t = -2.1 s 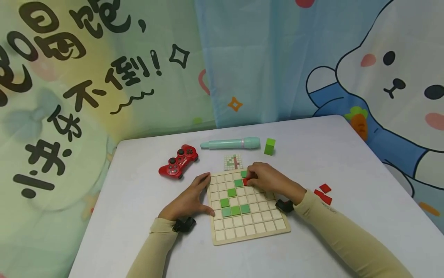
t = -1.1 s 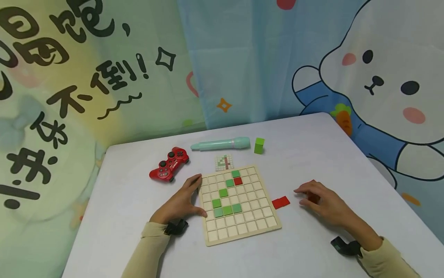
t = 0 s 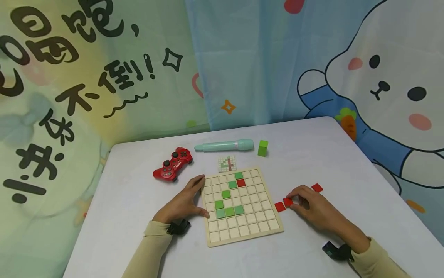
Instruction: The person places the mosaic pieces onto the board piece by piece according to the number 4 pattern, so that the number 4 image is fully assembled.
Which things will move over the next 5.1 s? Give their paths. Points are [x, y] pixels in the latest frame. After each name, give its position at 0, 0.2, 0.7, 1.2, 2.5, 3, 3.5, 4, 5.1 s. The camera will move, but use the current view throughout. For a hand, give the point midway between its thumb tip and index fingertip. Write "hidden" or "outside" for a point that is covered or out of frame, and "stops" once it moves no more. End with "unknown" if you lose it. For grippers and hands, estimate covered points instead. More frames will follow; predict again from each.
red square mosaic tile: [288, 202] [282, 194] [250, 191] [242, 190] stops
red square mosaic tile: [280, 207] [280, 207] [280, 207] [280, 207] [280, 207] [280, 202] [257, 198] [248, 198] [245, 198]
right hand: [292, 201] [286, 195] [254, 191] [247, 190] [282, 205] [284, 202] [262, 197] [253, 198] [290, 175]

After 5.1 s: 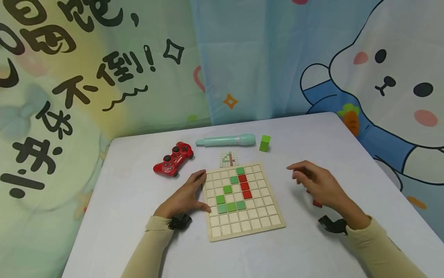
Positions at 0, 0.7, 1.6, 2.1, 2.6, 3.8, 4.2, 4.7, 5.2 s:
red square mosaic tile: [317, 204] [317, 204] [319, 202] [318, 203] [303, 199] [249, 203] stops
right hand: [293, 172] [323, 203] [323, 204] [322, 204] [307, 200] [256, 204] [281, 180] [327, 187] [325, 195]

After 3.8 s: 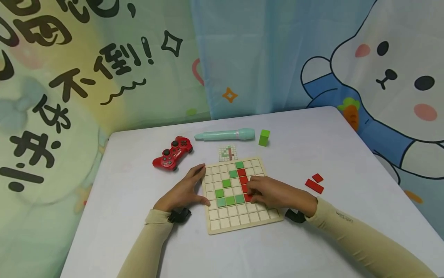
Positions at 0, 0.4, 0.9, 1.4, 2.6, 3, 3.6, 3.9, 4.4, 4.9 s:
red square mosaic tile: [318, 188] [318, 188] [318, 188] [318, 189] [253, 207] stops
right hand: [255, 198] [280, 175] [325, 182] [323, 190] [259, 207] [258, 209] [273, 193] [321, 173] [324, 177] [323, 180]

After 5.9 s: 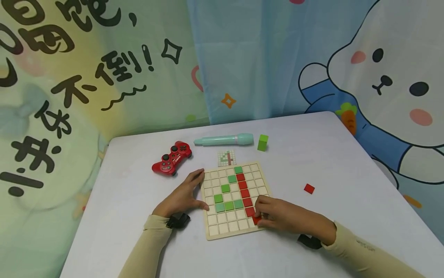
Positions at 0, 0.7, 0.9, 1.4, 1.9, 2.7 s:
right hand: [263, 221] [259, 225] [259, 225] [309, 178] [316, 184] [312, 188]

